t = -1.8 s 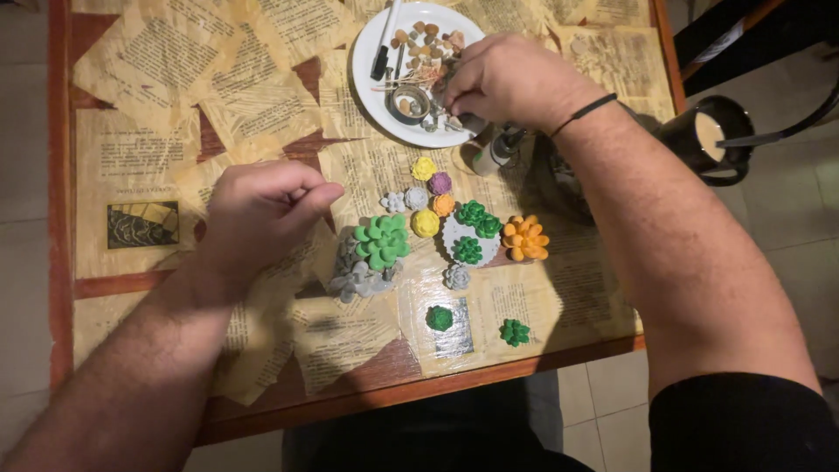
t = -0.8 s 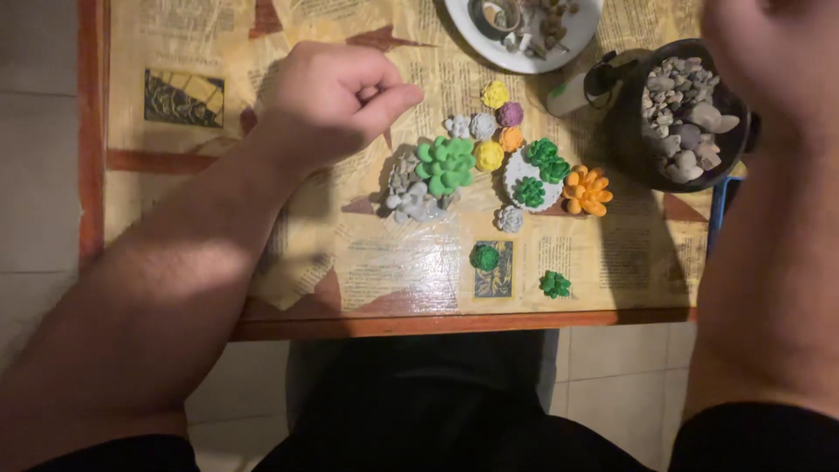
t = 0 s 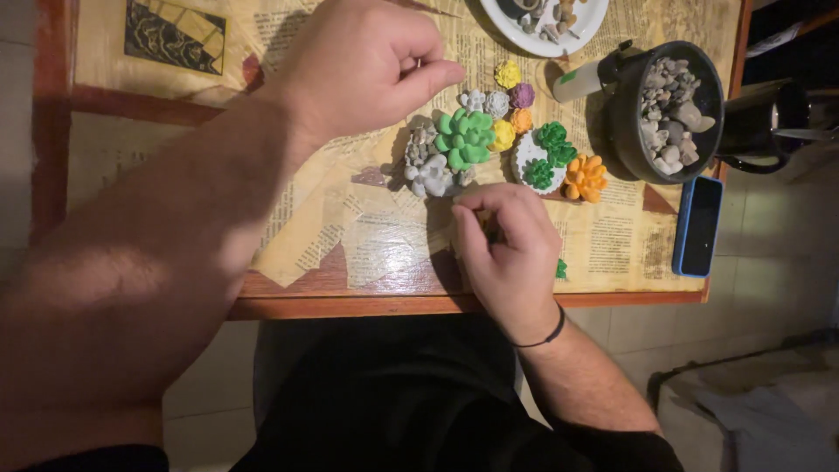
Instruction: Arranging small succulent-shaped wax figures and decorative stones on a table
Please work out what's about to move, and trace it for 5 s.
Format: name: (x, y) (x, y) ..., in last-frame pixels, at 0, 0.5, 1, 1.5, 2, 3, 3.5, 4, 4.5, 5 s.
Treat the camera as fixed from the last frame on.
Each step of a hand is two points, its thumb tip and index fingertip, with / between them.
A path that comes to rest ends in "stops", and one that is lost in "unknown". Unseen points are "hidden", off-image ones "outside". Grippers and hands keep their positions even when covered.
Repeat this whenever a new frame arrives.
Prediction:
small gray-brown pebble: (455, 199) (448, 196) (452, 187) (453, 182) (454, 179) stops
left hand: (461, 68)/(411, 81) (462, 67)/(404, 81) (461, 67)/(407, 78) (460, 67)/(400, 81) (460, 69)/(405, 79) (456, 67)/(404, 85) (443, 66)/(401, 87) (434, 67)/(399, 100) stops
right hand: (464, 203)/(467, 208) (444, 203)/(460, 207) (453, 207)/(449, 197) (454, 199)/(453, 192) (458, 197)/(452, 189) (468, 243)/(469, 236) (653, 137)/(648, 157) outside outside outside

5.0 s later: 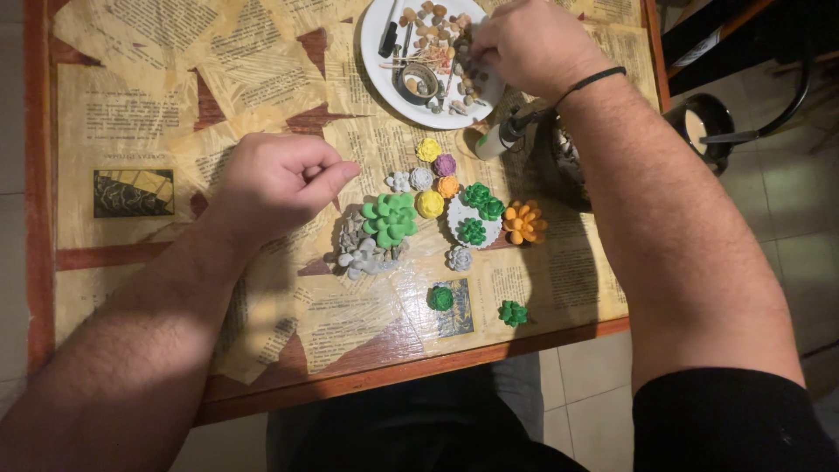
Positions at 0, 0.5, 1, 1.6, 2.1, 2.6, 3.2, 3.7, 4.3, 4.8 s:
small gray pebble: (459, 108) (459, 108) (459, 108) (459, 108) (447, 109) (445, 111) (446, 110) (428, 176) (402, 275) (390, 274)
left hand: (352, 168)/(329, 199) (351, 167)/(337, 191) (351, 167)/(333, 189) (351, 167)/(337, 190) (352, 166)/(332, 194) (355, 167)/(328, 197) (353, 165)/(332, 193) (356, 166)/(335, 191) (367, 165)/(327, 197) (369, 162)/(326, 190)
right hand: (479, 55)/(480, 51) (480, 83)/(469, 77) (482, 77)/(479, 83) (471, 88)/(463, 86) (455, 107)/(453, 103) (450, 115)/(449, 111) (455, 112)/(461, 110) unknown

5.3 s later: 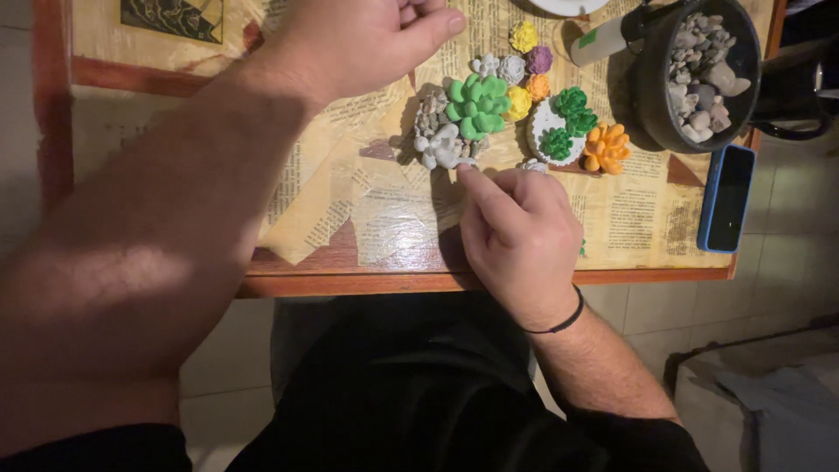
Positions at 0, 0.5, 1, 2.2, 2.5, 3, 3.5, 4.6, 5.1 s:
right hand: (485, 188)/(465, 170) (489, 187)/(466, 166) (493, 192)/(463, 170) (487, 180)/(487, 181) (480, 182)/(489, 175) (475, 176)/(487, 172) (483, 166)/(494, 168) (484, 183)/(470, 169) (482, 182)/(468, 168)

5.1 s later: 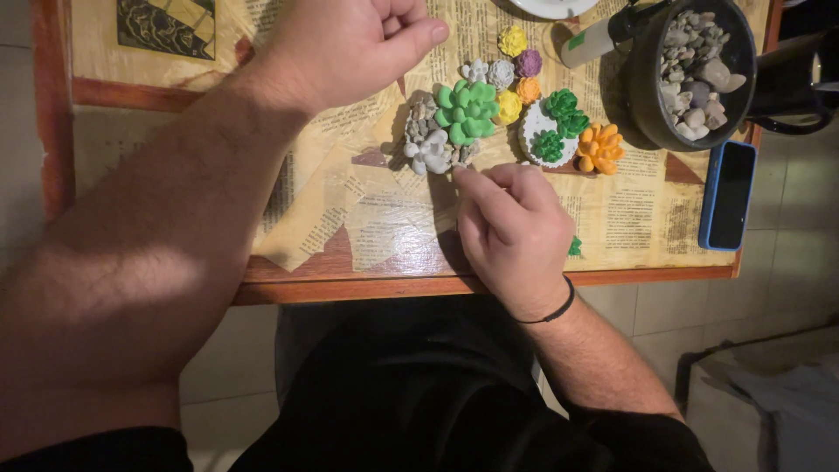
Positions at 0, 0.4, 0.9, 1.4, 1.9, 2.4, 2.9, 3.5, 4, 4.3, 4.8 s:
small gray pebble: (460, 161) (454, 160) (457, 160) (460, 158) (467, 159) (473, 154) (475, 149) (473, 154) (474, 153) (475, 153) (466, 157)
left hand: (441, 27)/(391, 51) (441, 28)/(392, 51) (440, 26)/(393, 50) (440, 120)/(428, 111) (417, 165)/(414, 132) (424, 167)/(413, 127) (425, 169)/(420, 131) (449, 179)/(447, 163) (441, 182)/(437, 160) (441, 186)/(451, 164) (429, 173)/(421, 143)

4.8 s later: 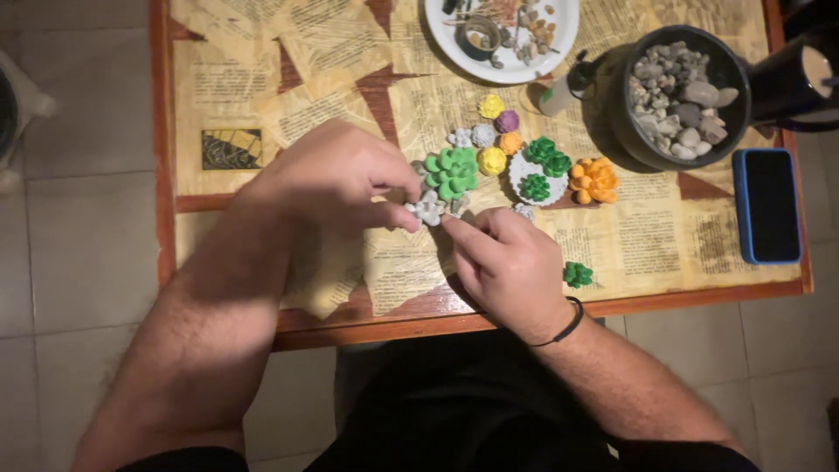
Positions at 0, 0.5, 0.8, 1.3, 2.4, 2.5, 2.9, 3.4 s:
left hand: (419, 228)/(414, 204) (407, 191)/(410, 185) (408, 190)/(416, 187) (403, 188)/(422, 184) (405, 184)/(418, 179) (408, 187)/(419, 178) (411, 188)/(411, 178) (403, 164)/(414, 150)
right hand: (462, 237)/(446, 224) (461, 232)/(445, 221) (466, 235)/(451, 223) (470, 238)/(456, 229) (464, 235)/(449, 221) (463, 233)/(447, 220) (465, 236)/(451, 226) (483, 242)/(468, 231)

